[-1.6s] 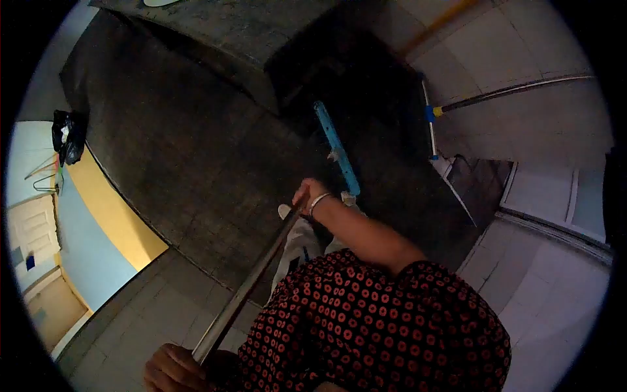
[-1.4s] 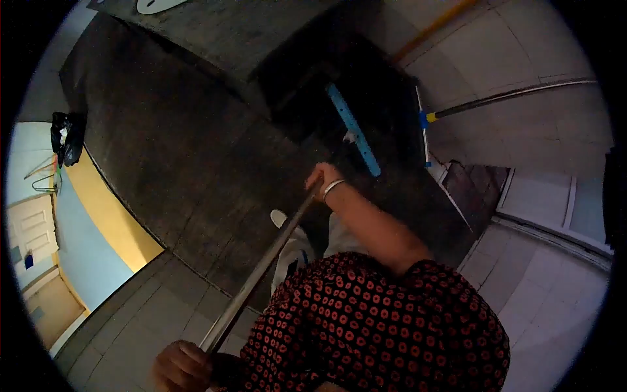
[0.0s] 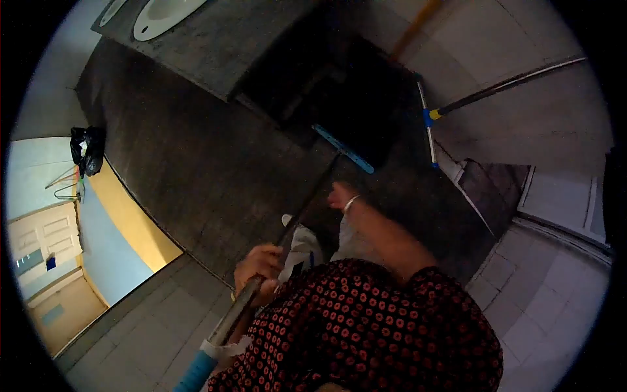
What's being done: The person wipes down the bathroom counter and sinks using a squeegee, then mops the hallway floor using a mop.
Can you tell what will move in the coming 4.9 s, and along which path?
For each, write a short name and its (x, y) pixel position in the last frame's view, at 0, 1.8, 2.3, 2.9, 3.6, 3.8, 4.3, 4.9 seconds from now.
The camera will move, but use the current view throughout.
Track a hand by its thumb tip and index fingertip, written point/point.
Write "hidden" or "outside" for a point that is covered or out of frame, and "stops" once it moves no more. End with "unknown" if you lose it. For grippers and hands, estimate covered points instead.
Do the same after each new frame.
floor squeegee with light-blue head and metal handle: (279, 242) (218, 250) (167, 237) (228, 138) outside outside outside (489, 13)
grey string mop with metal handle and blue-yellow fittings: (500, 86) (478, 99) (507, 152) (533, 133) (546, 223) (546, 230) (541, 226) (522, 247)
left hand: (276, 278)/(270, 275) (222, 238)/(227, 241) (182, 220)/(185, 223) (267, 131)/(261, 140) (404, 14)/(384, 31) outside/(410, 7) (502, 4)/(481, 6) (509, 20)/(490, 20)
right hand: (335, 189)/(333, 191) (448, 97)/(442, 107) (499, 129)/(500, 132) (525, 112)/(522, 110) (478, 216)/(476, 217) (478, 224)/(473, 226) (477, 229)/(468, 225) (457, 228)/(456, 229)

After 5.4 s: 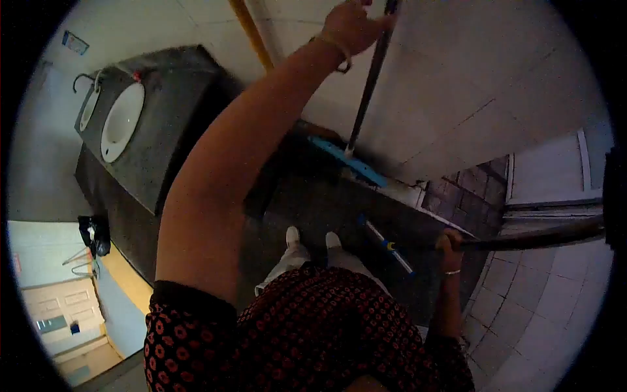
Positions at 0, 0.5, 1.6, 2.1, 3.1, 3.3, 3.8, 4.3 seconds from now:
floor squeegee with light-blue head and metal handle: (377, 64) (284, 195) (284, 195) hidden hidden hidden hidden hidden
grey string mop with metal handle and blue-yellow fittings: (495, 244) (280, 214) (230, 337) (200, 372) outside outside (231, 355) (177, 348)
left hand: (384, 25)/(363, 16) (212, 236)/(238, 219) outside unknown
right hand: (443, 237)/(444, 232) (331, 278)/(332, 265) (251, 303)/(250, 302) (239, 321)/(242, 325) (240, 295)/(242, 301) (250, 302)/(253, 306) (266, 282)/(269, 283) (244, 274)/(248, 275)

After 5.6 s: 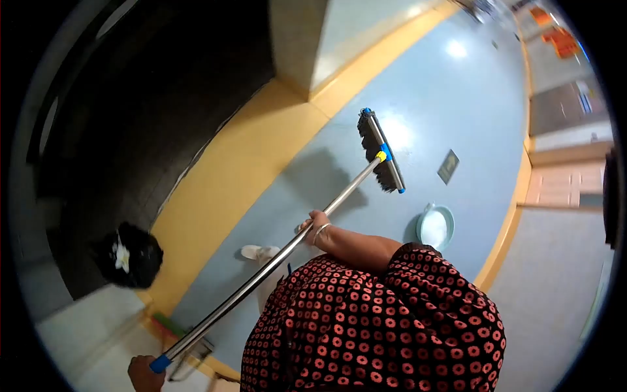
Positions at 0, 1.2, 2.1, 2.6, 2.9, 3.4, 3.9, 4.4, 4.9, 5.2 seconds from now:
grey string mop with metal handle and blue-yellow fittings: (294, 243) (299, 242) (295, 239) (302, 239) (302, 245) (299, 247) (299, 247) (273, 306) (272, 332) (199, 310)
left hand: (162, 370)/(153, 363) (180, 332)/(178, 335) (176, 339)/(170, 338) (198, 348)/(192, 343) (199, 346)/(198, 345) (208, 347)/(207, 346) (208, 343)/(208, 343) (187, 366)/(187, 366) (186, 383)/(184, 385) (150, 385)/(149, 385)
right hand: (312, 212)/(311, 218) (336, 203)/(335, 205) (322, 206)/(320, 210) (328, 205)/(325, 209) (329, 208)/(327, 213) (328, 201)/(329, 209) (331, 202)/(331, 211) (335, 239)/(333, 247) (334, 252)/(330, 261) (260, 224)/(255, 233)

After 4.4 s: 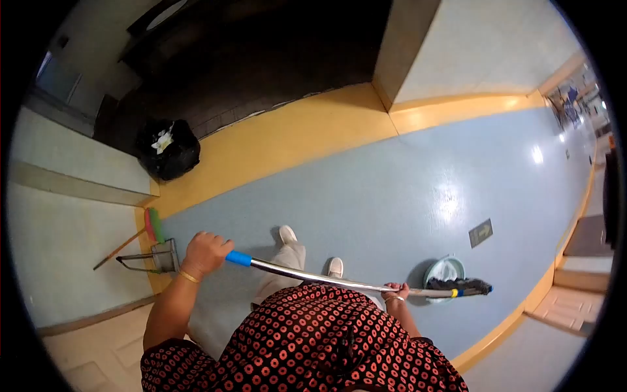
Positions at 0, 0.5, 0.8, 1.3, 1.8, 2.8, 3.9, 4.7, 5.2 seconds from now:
grey string mop with metal handle and blue-yellow fittings: (358, 285) (342, 302) (344, 235) (283, 93) outside (206, 8) (187, 8) (198, 15) outside
left hand: (223, 247)/(224, 248) (197, 257)/(192, 257) (159, 214)/(158, 213) (163, 232)/(161, 232) (215, 83)/(208, 92) (177, 75)/(182, 87) (172, 80)/(160, 94) (185, 95)/(172, 105) (205, 59)/(194, 65)
right hand: (405, 285)/(400, 288) (400, 291)/(395, 294) (402, 231)/(398, 232) (305, 83)/(306, 86) (218, 13)/(219, 14) (207, 22)/(216, 21) (187, 19)/(189, 21) (190, 35)/(194, 36) outside

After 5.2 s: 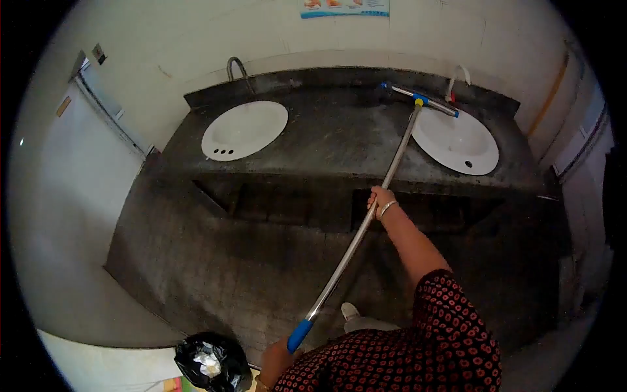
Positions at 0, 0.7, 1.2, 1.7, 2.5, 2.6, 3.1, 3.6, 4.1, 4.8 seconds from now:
grey string mop with metal handle and blue-yellow fittings: (373, 208) hidden hidden (403, 284) (443, 224) (444, 225) (439, 220) (436, 218) (431, 195) (430, 197)

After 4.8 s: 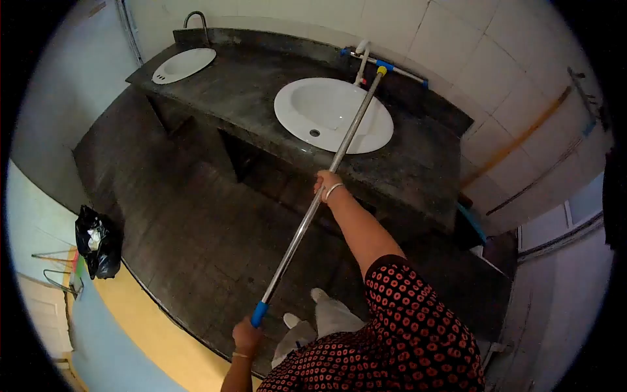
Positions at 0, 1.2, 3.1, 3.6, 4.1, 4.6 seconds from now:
grey string mop with metal handle and blue-yellow fittings: (328, 178) (380, 227) hidden (228, 156) (306, 168) (306, 169)
left hand: (258, 326)/(251, 323) (275, 370)/(267, 367) unknown
right hand: (318, 172)/(320, 176) (360, 236)/(364, 240) unknown

